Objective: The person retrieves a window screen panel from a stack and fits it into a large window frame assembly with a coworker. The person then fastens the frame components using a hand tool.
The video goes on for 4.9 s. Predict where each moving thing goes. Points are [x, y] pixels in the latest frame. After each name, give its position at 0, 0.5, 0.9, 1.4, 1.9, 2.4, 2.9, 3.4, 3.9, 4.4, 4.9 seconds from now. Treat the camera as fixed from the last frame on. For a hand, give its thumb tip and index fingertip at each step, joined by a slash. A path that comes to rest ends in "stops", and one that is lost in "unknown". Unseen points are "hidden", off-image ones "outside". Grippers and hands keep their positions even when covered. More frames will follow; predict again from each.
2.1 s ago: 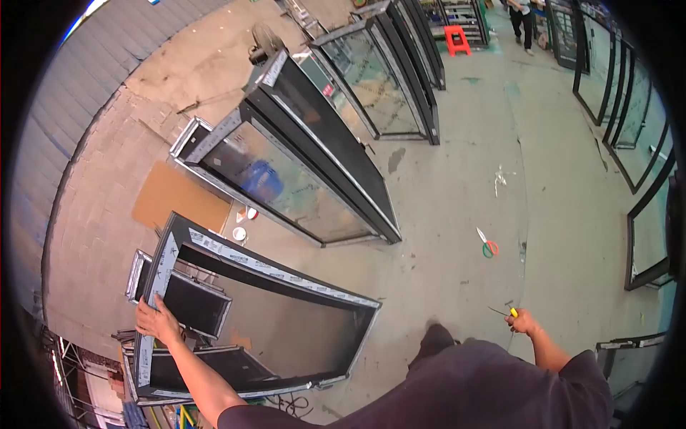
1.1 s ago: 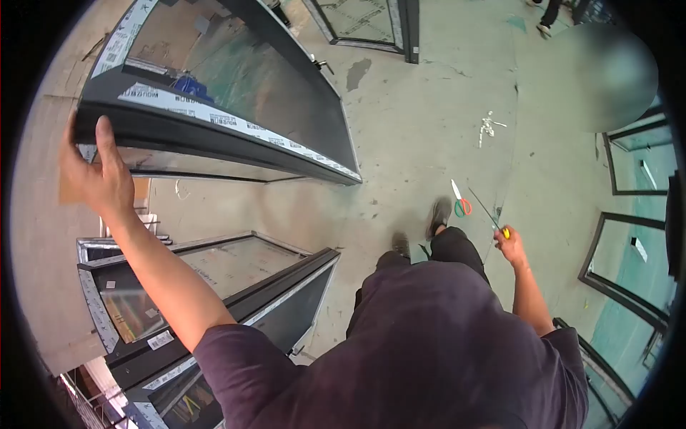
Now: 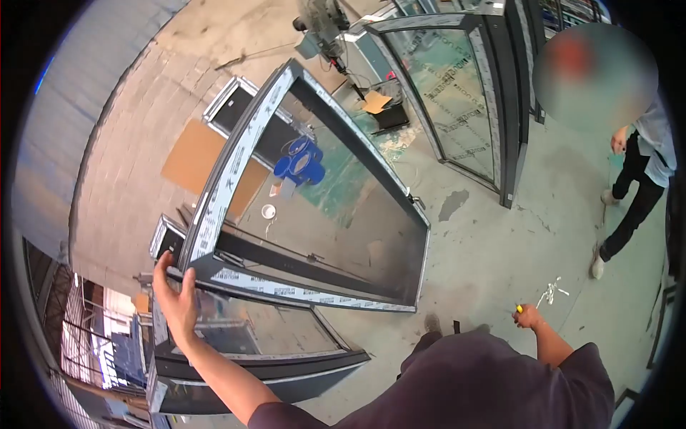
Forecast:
yellow-handled screwdriver: [518, 309] [530, 323] [518, 290] [459, 180] [423, 127] [380, 123] [352, 141] [339, 154] [348, 149] [342, 153] [343, 159]
left hand: [189, 273]/[169, 255] [272, 128]/[250, 106] [294, 75]/[286, 64] [296, 67]/[287, 62] [295, 63]/[291, 57] [299, 67]/[284, 58] [286, 83]/[257, 90] [327, 95]/[316, 81] [325, 98]/[314, 81] [324, 97]/[313, 84] [291, 57]/[276, 69]
right hand: [513, 315]/[517, 317] [527, 329]/[529, 332] [516, 294]/[518, 297] [462, 184]/[465, 188] [427, 129]/[429, 131] [380, 126]/[383, 127] [354, 144]/[355, 144] [343, 151]/[343, 151] [350, 145]/[351, 146] [347, 152]/[347, 152] [345, 156]/[345, 157]

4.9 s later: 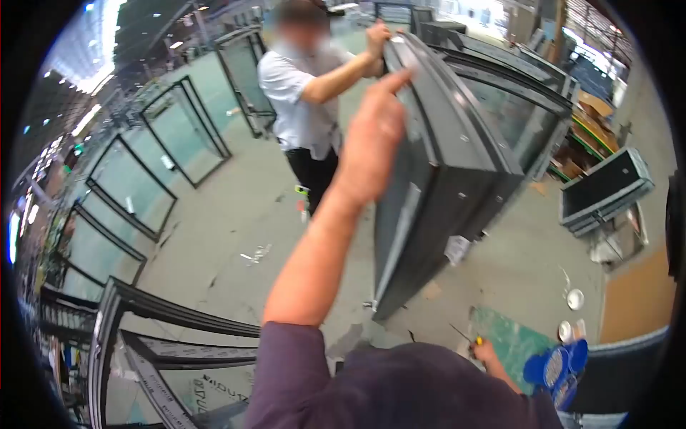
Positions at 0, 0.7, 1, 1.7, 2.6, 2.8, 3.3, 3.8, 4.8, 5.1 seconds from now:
yellow-handled screwdriver: [474, 340] [459, 327] [459, 335] hidden [459, 333] [472, 345] [501, 362] [541, 326] [624, 254] [633, 231]
left hand: [402, 110]/[409, 81] [403, 275]/[392, 247] [392, 314]/[382, 290] [370, 342]/[362, 335] [369, 354]/[365, 352] [372, 349]/[367, 346] [434, 316]/[428, 318] [482, 276]/[476, 278] [567, 207]/[563, 209] [565, 203]/[562, 204]
right hand: [471, 345]/[472, 346] [457, 332]/[458, 334] [457, 340]/[459, 343] [468, 341]/[469, 340] [457, 340]/[460, 339] [468, 352]/[471, 351] [507, 356]/[501, 364] [544, 327]/[543, 329] [621, 248]/[620, 249] [629, 226]/[629, 228]

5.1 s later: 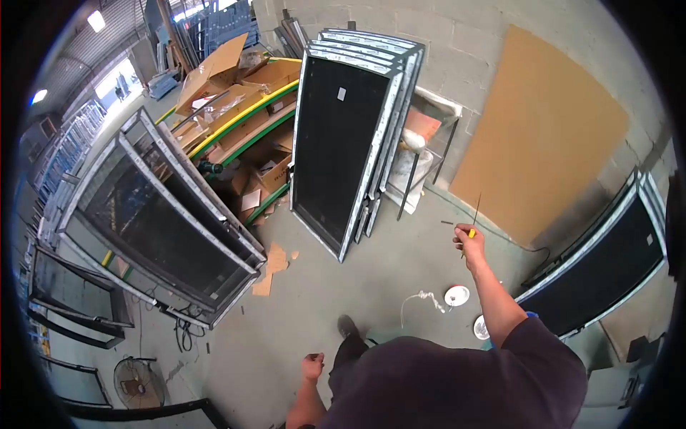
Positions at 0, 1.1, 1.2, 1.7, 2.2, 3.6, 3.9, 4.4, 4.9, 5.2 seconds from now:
yellow-handled screwdriver: [473, 227] [405, 83] [403, 81] [400, 82] [396, 78] [395, 99] [454, 126] [560, 237] [370, 179] [274, 152]
dark-framed mesh screen panel: [334, 148] [356, 142] [358, 141] [353, 143] [351, 152] [337, 166] [350, 173] [414, 238] [449, 255] [430, 304]
left hand: [321, 352]/[320, 355] [268, 214]/[270, 217] [262, 194]/[263, 197] [272, 119]/[274, 124] [291, 65]/[295, 69] [275, 77]/[279, 79] [269, 78]/[277, 79] [300, 125]/[309, 120] [303, 127]/[318, 119] [274, 175]/[304, 156]
right hand: [457, 230]/[457, 228] [399, 77]/[402, 79] [399, 73]/[403, 75] [396, 73]/[405, 76] [394, 71]/[399, 74] [397, 92]/[403, 96] [457, 116]/[460, 119] [557, 218]/[559, 219] [374, 166]/[389, 164] [282, 146]/[300, 137]

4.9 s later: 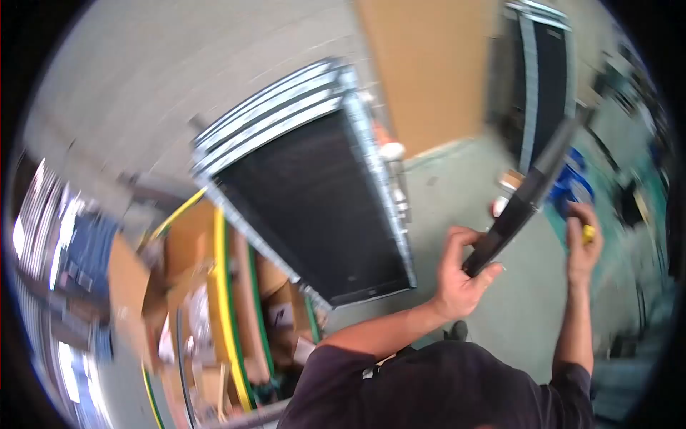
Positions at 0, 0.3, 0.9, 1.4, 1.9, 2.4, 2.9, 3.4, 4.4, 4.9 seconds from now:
yellow-handled screwdriver: [587, 231] [598, 303] hidden hidden hidden hidden [593, 422] hidden hidden outside
dark-framed mesh screen panel: [525, 202] [579, 242] [628, 320] [637, 294] [632, 288] [638, 285] [598, 295] hidden hidden hidden
left hand: [499, 266]/[477, 241] [547, 322]/[548, 281] [617, 181]/[623, 158] [623, 195]/[628, 174] [625, 202]/[627, 184] [613, 157]/[604, 151] [556, 219]/[555, 218] [647, 142]/[644, 166] [609, 192]/[607, 217] [633, 208]/[631, 241]
right hand: [571, 219]/[572, 206] [551, 300]/[602, 269] unknown

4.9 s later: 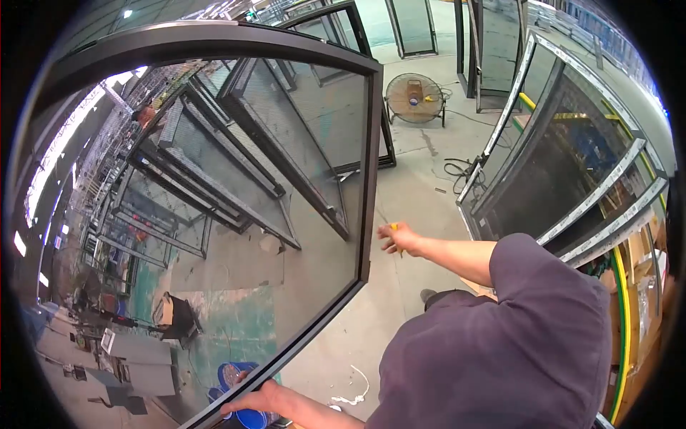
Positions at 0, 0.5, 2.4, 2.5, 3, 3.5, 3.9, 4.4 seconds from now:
yellow-handled screwdriver: [393, 228] [402, 223] hidden hidden outside hidden hidden hidden
dark-framed mesh screen panel: [220, 220] [196, 251] [385, 20] [383, 14] [383, 4] [412, 2] outside outside
left hand: [222, 412]/[236, 385] [230, 405]/[233, 379] [323, 78]/[328, 86] [335, 64]/[342, 69] [362, 12]/[370, 17] outside outside [334, 1]/[336, 5]
right hand: [381, 227]/[380, 233] [392, 227]/[390, 230] outside outside outside outside outside outside

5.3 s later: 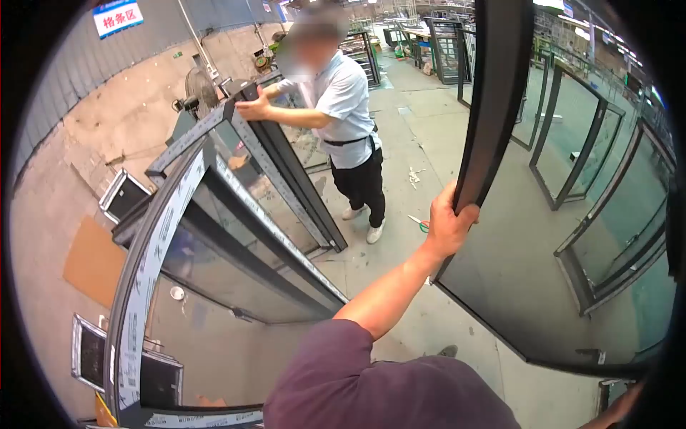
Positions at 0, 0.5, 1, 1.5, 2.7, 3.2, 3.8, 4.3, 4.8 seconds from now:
yellow-handled screwdriver: hidden [625, 254] [565, 186] [549, 173] [562, 134] [560, 131] [558, 127] [555, 135] [590, 123]
dark-framed mesh screen panel: [573, 214] [509, 154] [466, 153] [463, 151] [466, 130] [469, 121] [465, 127] [475, 141] [513, 110]
left hand: [477, 209]/[475, 194] [436, 128]/[436, 134] [406, 140]/[401, 149] [401, 138]/[395, 145] [376, 114]/[374, 111] [387, 97]/[375, 95] [410, 118]/[380, 111] [389, 159]/[385, 164] [426, 111]/[431, 113]

